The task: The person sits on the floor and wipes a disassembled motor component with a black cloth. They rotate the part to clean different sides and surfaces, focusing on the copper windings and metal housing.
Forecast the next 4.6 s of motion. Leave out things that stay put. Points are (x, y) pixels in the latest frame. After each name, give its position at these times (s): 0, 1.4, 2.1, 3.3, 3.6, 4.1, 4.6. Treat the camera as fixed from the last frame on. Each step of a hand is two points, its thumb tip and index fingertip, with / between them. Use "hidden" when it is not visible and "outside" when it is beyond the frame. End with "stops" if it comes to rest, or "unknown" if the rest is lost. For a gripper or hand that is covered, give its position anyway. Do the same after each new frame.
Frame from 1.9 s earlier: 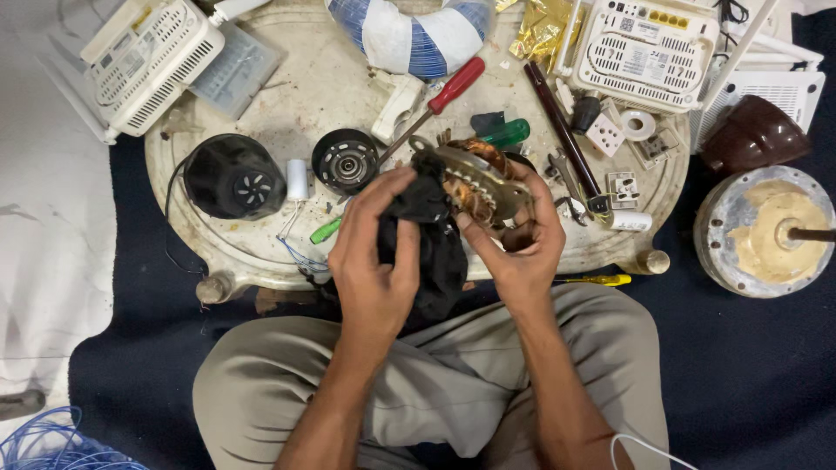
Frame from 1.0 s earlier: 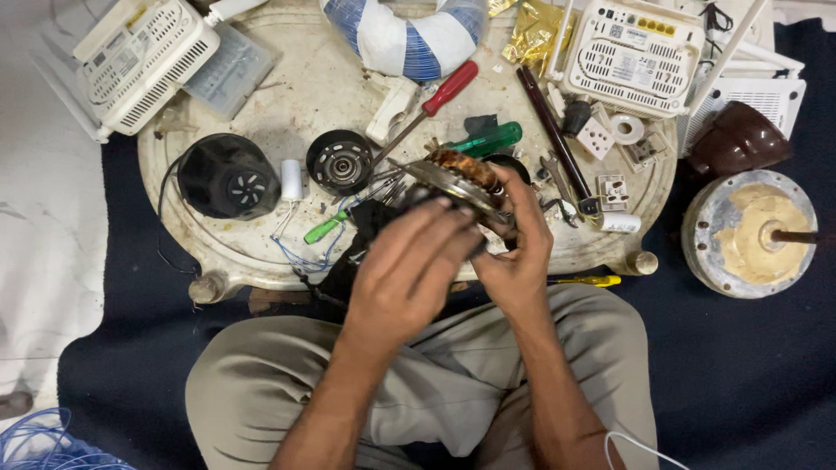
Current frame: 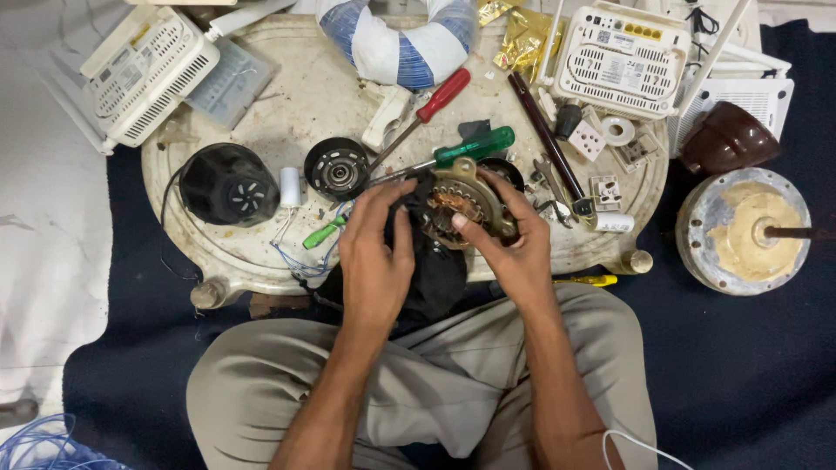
motor stator with copper windings: (462, 206) (477, 214) (486, 218) (483, 226) (477, 227) stops
black cloth: (428, 268) (417, 262) (424, 262) (412, 260) stops
left hand: (399, 212)/(405, 186) (416, 206)/(416, 189) (422, 228)/(422, 190) (427, 229)/(419, 192) (395, 213)/(402, 182) (397, 204)/(404, 180) (417, 223)/(412, 178)
right hand: (459, 223)/(477, 174) (481, 208)/(480, 193) (503, 211)/(502, 180) (443, 260)/(506, 196) (441, 260)/(509, 202) (441, 262)/(507, 205) (446, 254)/(511, 202)

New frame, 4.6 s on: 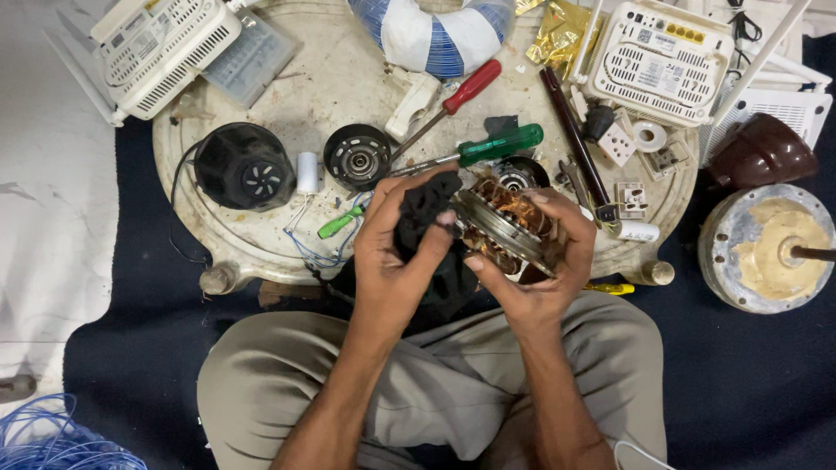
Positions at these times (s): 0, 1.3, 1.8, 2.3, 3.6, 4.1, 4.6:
motor stator with copper windings: (504, 230) (500, 230) (502, 228) (500, 220) (500, 217) (497, 219) (487, 219)
black cloth: (434, 264) (432, 269) (433, 258) (438, 265) (451, 273) (450, 278) (441, 273)
left hand: (445, 225)/(444, 177) (451, 213)/(444, 185) (419, 204)/(415, 185) (434, 223)/(425, 195) (430, 226)/(430, 189) (440, 224)/(435, 195) (427, 209)/(420, 187)
right hand: (471, 258)/(544, 208) (461, 258)/(537, 207) (476, 253)/(536, 198) (494, 243)/(534, 194) (511, 216)/(532, 183) (481, 229)/(521, 192) (474, 225)/(512, 190)

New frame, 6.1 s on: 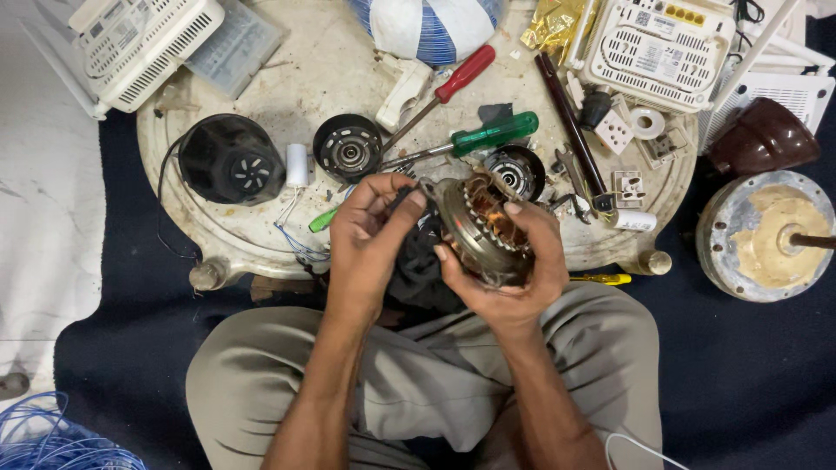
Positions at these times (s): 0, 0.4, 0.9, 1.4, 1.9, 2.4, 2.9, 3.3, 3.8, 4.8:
left hand: (419, 200)/(414, 187) (425, 208)/(417, 188) (417, 201)/(413, 182) (423, 201)/(376, 189) (413, 214)/(387, 197) (430, 211)/(387, 217) (413, 211)/(386, 178) (423, 209)/(421, 197) (424, 204)/(409, 184) (406, 189)/(393, 185)
right hand: (443, 249)/(517, 211) (455, 238)/(524, 199) (446, 248)/(520, 207) (449, 254)/(526, 207) (452, 263)/(522, 210) (455, 261)/(531, 206) (454, 264)/(531, 209) (455, 264)/(533, 210) (464, 251)/(527, 200) (475, 219)/(501, 179)

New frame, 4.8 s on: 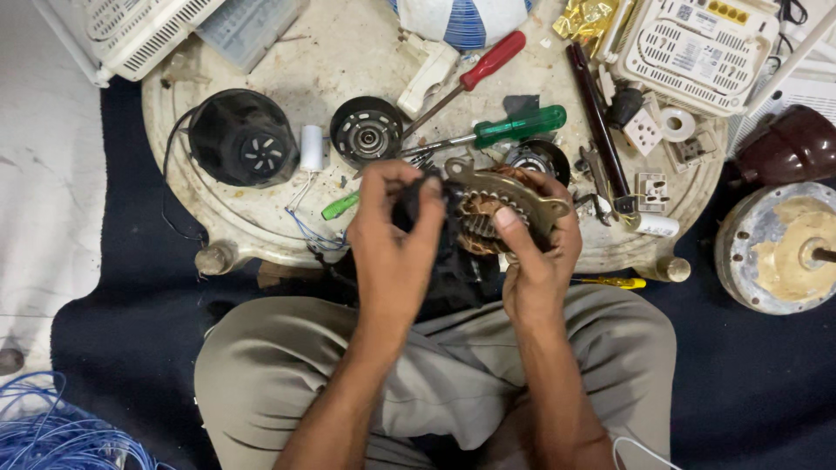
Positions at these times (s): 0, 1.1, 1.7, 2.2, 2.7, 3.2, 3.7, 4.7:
black cloth: (449, 261) (457, 280) (458, 276) (458, 269) (454, 270) (459, 275) (462, 269) (455, 262)
left hand: (431, 181)/(416, 176) (454, 196)/(455, 178) (451, 196)/(454, 175) (445, 197)/(449, 179) (435, 192)/(428, 174) (447, 206)/(450, 173) (470, 219)/(466, 174) (449, 198)/(438, 179)
right hand: (501, 215)/(528, 174) (496, 208)/(505, 179) (491, 206)/(504, 175) (496, 205)/(515, 171) (487, 206)/(502, 175) (508, 196)/(501, 183) (518, 194)/(514, 183) (553, 195)/(527, 173)

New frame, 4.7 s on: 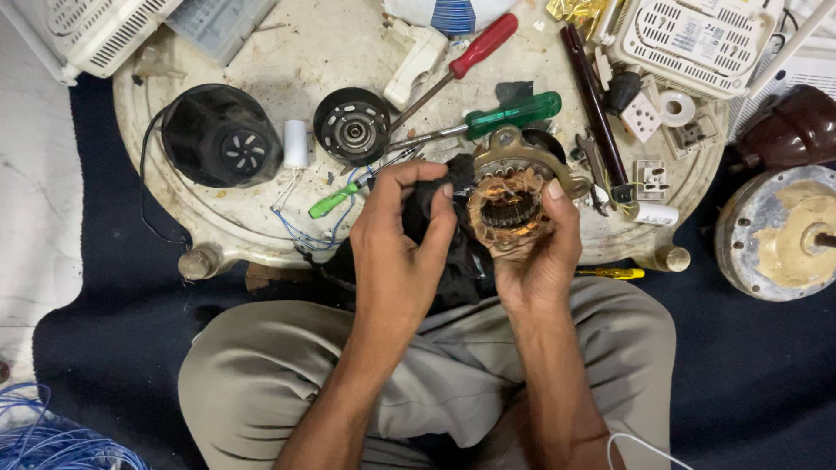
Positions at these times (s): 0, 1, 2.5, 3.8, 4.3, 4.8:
motor stator with copper windings: (513, 196) (513, 201) (483, 205) stops
black cloth: (452, 261) (461, 261) (453, 267) (458, 274) (453, 262) (365, 249)
left hand: (445, 194)/(433, 174) (460, 195)/(459, 174) (448, 205)/(441, 180) (456, 203)/(464, 176) (432, 192)/(431, 169) (469, 206)/(478, 185)
right hand: (555, 190)/(528, 165) (548, 196)/(524, 171) (452, 229)/(482, 160) (451, 213)/(485, 169) (457, 212)/(476, 159) (501, 175)/(480, 157)

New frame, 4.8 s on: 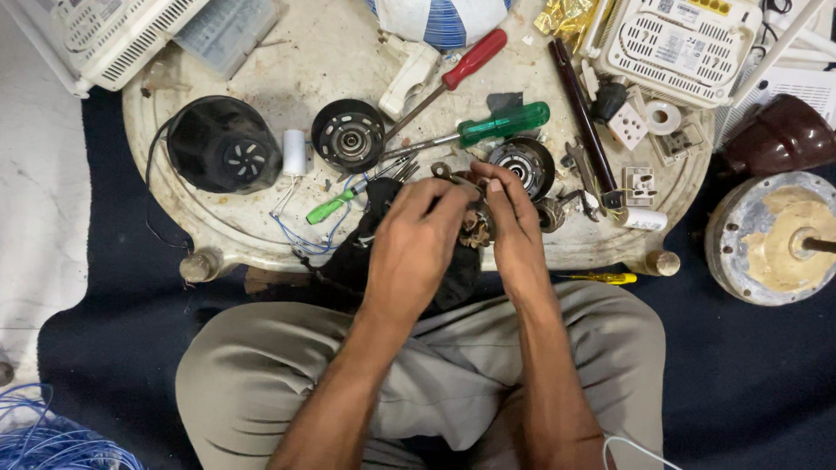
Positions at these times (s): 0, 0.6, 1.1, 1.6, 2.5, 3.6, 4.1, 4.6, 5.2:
black cloth: (363, 255) (439, 269) (440, 271) (443, 270) (358, 256) (362, 253) (363, 253) (371, 247) (441, 275)
left hand: (462, 213)/(470, 193) (420, 197)/(418, 184) (429, 197)/(427, 183) (447, 196)/(442, 174) (454, 189)/(449, 165) (450, 199)/(451, 175) (445, 198)/(444, 176) (473, 216)/(474, 195) (433, 199)/(433, 185)
right hand: (494, 185)/(475, 168) (486, 196)/(470, 176) (478, 187)/(473, 178) (488, 188)/(474, 174) (494, 193)/(467, 183) (476, 194)/(465, 181) (477, 196)/(474, 173) (491, 190)/(488, 193) (494, 195)/(490, 201)

